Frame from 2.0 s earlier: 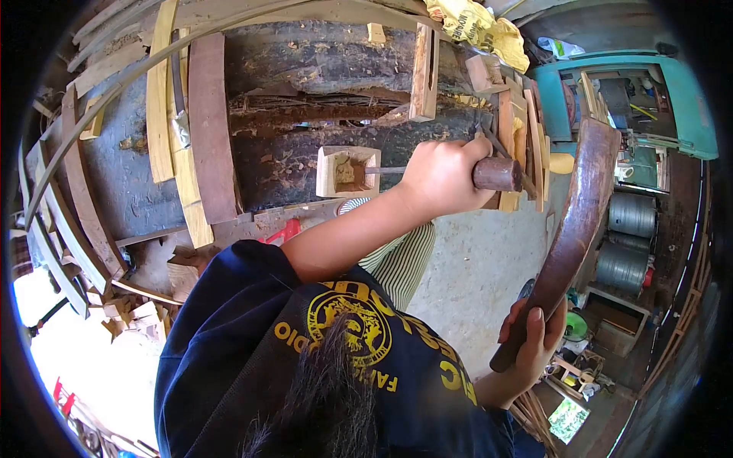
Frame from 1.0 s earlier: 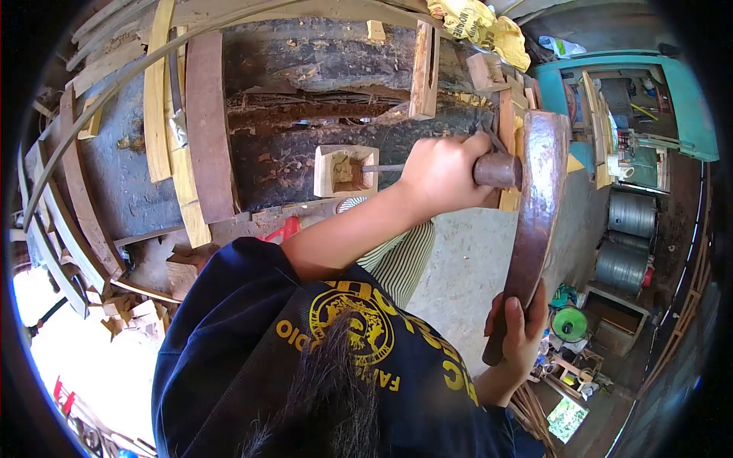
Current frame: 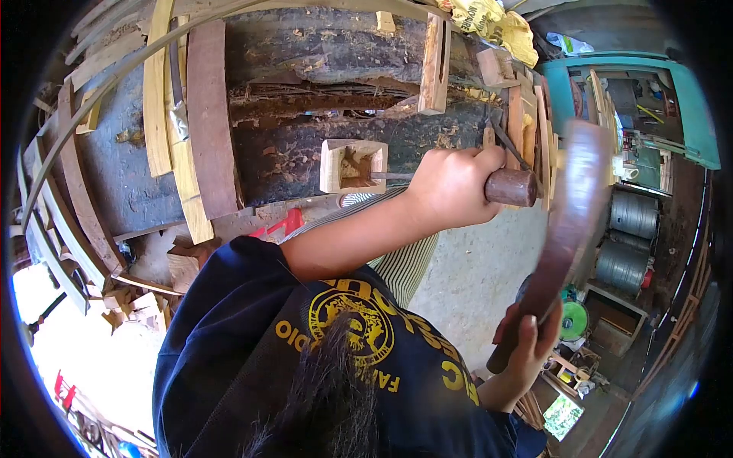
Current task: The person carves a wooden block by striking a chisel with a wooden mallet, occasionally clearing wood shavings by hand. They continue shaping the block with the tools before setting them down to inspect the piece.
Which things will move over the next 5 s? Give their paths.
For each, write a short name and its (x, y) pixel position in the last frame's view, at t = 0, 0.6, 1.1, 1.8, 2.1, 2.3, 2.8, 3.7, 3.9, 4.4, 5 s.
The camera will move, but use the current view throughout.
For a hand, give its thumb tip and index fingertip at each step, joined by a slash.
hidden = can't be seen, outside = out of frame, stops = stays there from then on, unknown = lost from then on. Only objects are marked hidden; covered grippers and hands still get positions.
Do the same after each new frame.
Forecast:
dark wooden mallet: (564, 243) (578, 254) (622, 277) (604, 266) (561, 252) (595, 261) (570, 248) (586, 248) (536, 242) (593, 243) (535, 222)
chisel with round wooden handle: (493, 185) (490, 188) (488, 188) (485, 186) (489, 193) (486, 187) (491, 186) (482, 186) (481, 187) (483, 179) (481, 176)
left hand: (496, 194)/(492, 167) (494, 194)/(490, 168) (494, 195)/(489, 169) (489, 199)/(484, 170) (493, 204)/(490, 176) (491, 199)/(490, 171) (493, 198)/(486, 170) (486, 199)/(481, 171) (485, 199)/(479, 169) (489, 188)/(484, 160) (487, 182)/(482, 160)
right hand: (530, 312)/(539, 285) (536, 322)/(539, 293) (565, 335)/(575, 291) (513, 320)/(539, 289) (519, 326)/(527, 296) (544, 334)/(555, 300) (530, 319)/(542, 285) (528, 316)/(537, 286) (512, 311)/(517, 285) (531, 311)/(543, 280) (514, 296)/(515, 272)

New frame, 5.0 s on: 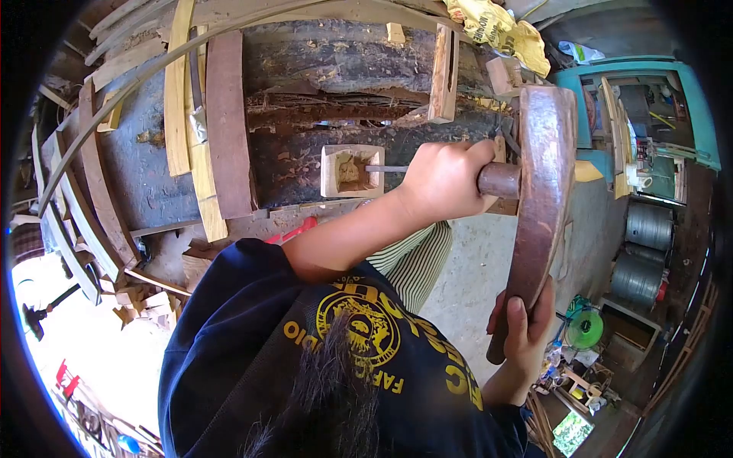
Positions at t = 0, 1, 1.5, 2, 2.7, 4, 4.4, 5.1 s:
dark wooden mallet: (538, 223) (599, 230) (572, 224) (537, 228) (573, 238) (433, 197) (436, 198) (436, 202)
chisel with round wooden handle: (484, 179) (478, 160) (474, 165) (474, 168) (460, 177) (323, 146) (330, 161) (359, 157)
pale hollowed wooden block: (352, 171) (352, 171) (352, 171) (352, 171) (352, 171) (357, 173) (374, 181) (386, 177)
left hand: (490, 185)/(485, 163) (485, 170)/(476, 145) (485, 175)/(474, 148) (480, 176)/(471, 150) (468, 190)/(460, 158) (338, 165)/(314, 162) (357, 177)/(323, 168) (370, 171)/(347, 154)
right hand: (516, 298)/(519, 275) (537, 303)/(543, 272) (541, 311)/(541, 277) (522, 304)/(529, 277) (519, 322)/(527, 288) (405, 251)/(437, 226) (409, 256)/(440, 227) (409, 255)/(427, 237)

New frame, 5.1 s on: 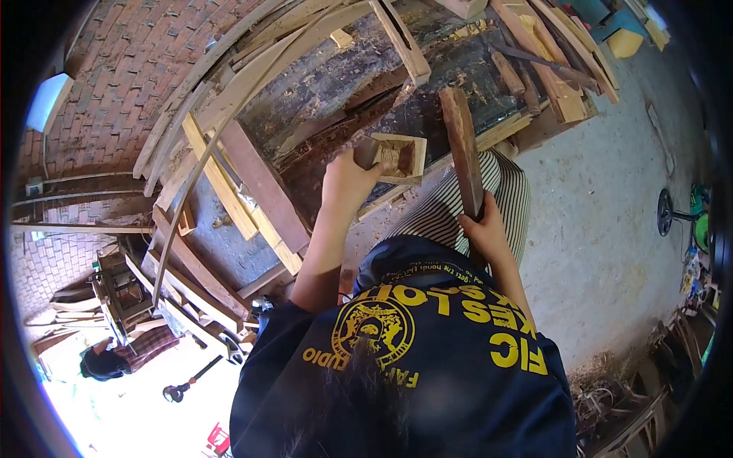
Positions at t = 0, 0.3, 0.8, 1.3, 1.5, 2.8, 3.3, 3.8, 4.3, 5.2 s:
dark wooden mallet: (464, 153) (468, 156) (465, 152) (466, 171) (469, 159) (467, 132) (513, 226) (460, 160) (427, 120) (420, 90)
chisel with round wooden handle: (364, 156) (340, 84) (333, 28) (422, 106) (420, 93) (401, 90) (399, 89) (400, 86) (357, 48) (355, 51)
pale hollowed wooden block: (397, 158) (371, 108) (357, 53) (344, 45) stops
left hand: (379, 161)/(355, 159) (357, 98)/(334, 86) (344, 40)/(328, 30) (419, 105)/(425, 84) (421, 101)/(426, 77) (408, 99)/(406, 76) (407, 96)/(407, 77) (403, 92)/(405, 74) (406, 90)/(406, 71) (403, 95)/(406, 68)
right hand: (461, 217)/(476, 191) (463, 221)/(477, 200) (461, 216)/(476, 191) (460, 213)/(470, 194) (466, 213)/(473, 191) (455, 196)/(459, 185) (446, 203)/(449, 192) (432, 196)/(440, 175) (433, 178)/(441, 166) (423, 148)/(434, 134)

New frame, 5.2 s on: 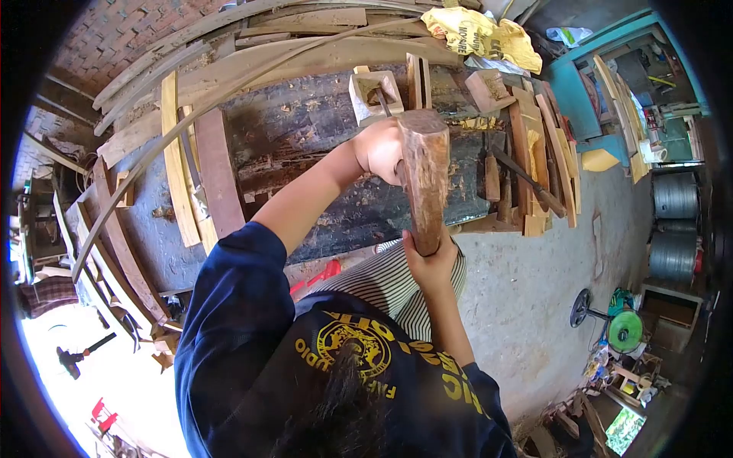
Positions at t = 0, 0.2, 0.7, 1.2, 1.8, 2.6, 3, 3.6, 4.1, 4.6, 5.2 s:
dark wooden mallet: (426, 181) (430, 195) (426, 196) (455, 225) (438, 241) stops
chisel with round wooden handle: (387, 112) (387, 113) (391, 158) (305, 93) (381, 61) (381, 65) (371, 59) (432, 102) (453, 166) (448, 162) (448, 162)
pale hollowed wooden block: (376, 96) (376, 96) (376, 96) (388, 96) (385, 99) (381, 101) (378, 99) (387, 99) (399, 100) stops
left hand: (408, 178)/(426, 156) (408, 178)/(423, 160) (410, 172)/(410, 148) (314, 77)/(305, 77) (384, 82)/(368, 64) (384, 88)/(380, 63) (367, 80)/(368, 63) (450, 115)/(452, 95) (442, 170)/(463, 158) (434, 167)/(458, 157) (436, 165)/(457, 156)
right hand: (407, 236)/(420, 226) (407, 243)/(418, 229) (405, 250)/(416, 239) (424, 268)/(434, 269) (411, 278)/(419, 276) (409, 276)/(417, 271) stops

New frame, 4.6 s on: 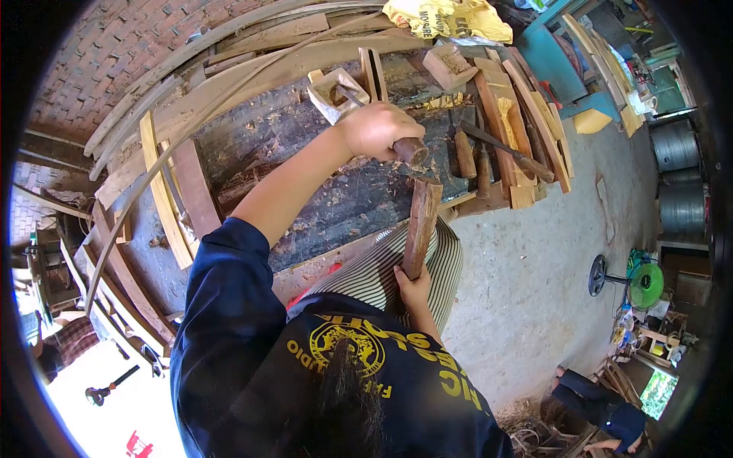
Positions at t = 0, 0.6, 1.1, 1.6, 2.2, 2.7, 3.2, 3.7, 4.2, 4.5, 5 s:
dark wooden mallet: (420, 227) (420, 228) (498, 281) (463, 249) (425, 200) (425, 203) (456, 236) (451, 246) stops
chisel with round wooden handle: (404, 145) (404, 145) (399, 142) (391, 143) (384, 143) (371, 144) (276, 116) (313, 55) (305, 81) (301, 80) (408, 133)
left hand: (392, 153)/(413, 138) (394, 152)/(411, 137) (392, 153)/(406, 137) (388, 155)/(398, 139) (386, 156)/(397, 141) (384, 153)/(385, 135) (292, 92)/(283, 98) (325, 64)/(306, 57) (315, 93)/(305, 88) (310, 89)/(298, 89) (415, 136)/(415, 118)
right hand: (398, 268)/(405, 261) (397, 269)/(405, 260) (416, 264)/(427, 252) (408, 261)/(415, 248) (403, 258)/(414, 240) (399, 258)/(409, 244) (423, 276)/(428, 277) (422, 286)/(428, 285) stops

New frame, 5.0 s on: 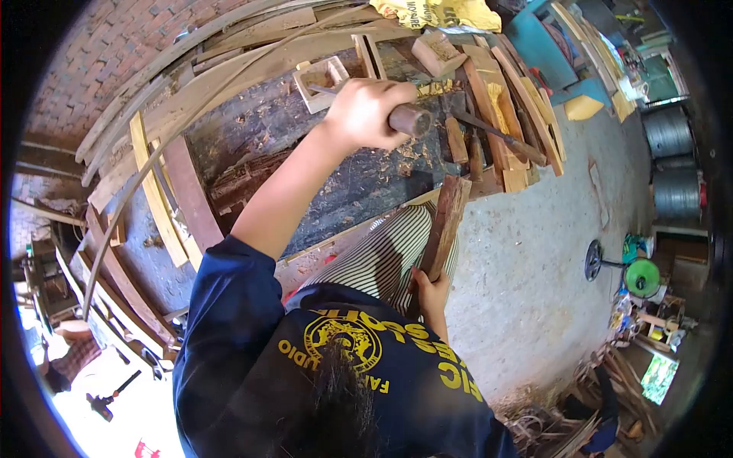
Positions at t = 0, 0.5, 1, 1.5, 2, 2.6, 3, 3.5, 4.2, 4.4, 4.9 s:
dark wooden mallet: (442, 235) (484, 253) (528, 275) (459, 194) (396, 183) (437, 225) (425, 138) (361, 122) (394, 209) (399, 221) (402, 230)
chisel with round wooden handle: (399, 117) (380, 114) (363, 110) (353, 121) (346, 130) (350, 138) (351, 140) (326, 164) (323, 75) (284, 56) (238, 69)
pale hollowed wooden block: (323, 84) (323, 84) (323, 84) (323, 84) (323, 84) (323, 84) (323, 84) (294, 71) (266, 89) (261, 119) (233, 121)
left hand: (406, 119)/(405, 101) (386, 124)/(392, 101) (374, 120)/(374, 97) (364, 135)/(366, 110) (357, 143)/(355, 119) (356, 146)/(359, 125) (355, 156)/(360, 129) (328, 171)/(332, 153) (336, 65)/(317, 60) (300, 64)/(282, 62) (245, 87)/(236, 74)
right hand: (416, 268)/(421, 270) (419, 273)/(427, 266) (417, 254)/(443, 235) (381, 231)/(390, 222) (383, 245)/(391, 235) (385, 253)/(393, 239) (401, 202)/(418, 184) (370, 155)/(378, 119) (398, 258)/(412, 242) (401, 270)/(414, 255) (405, 277)/(418, 260)

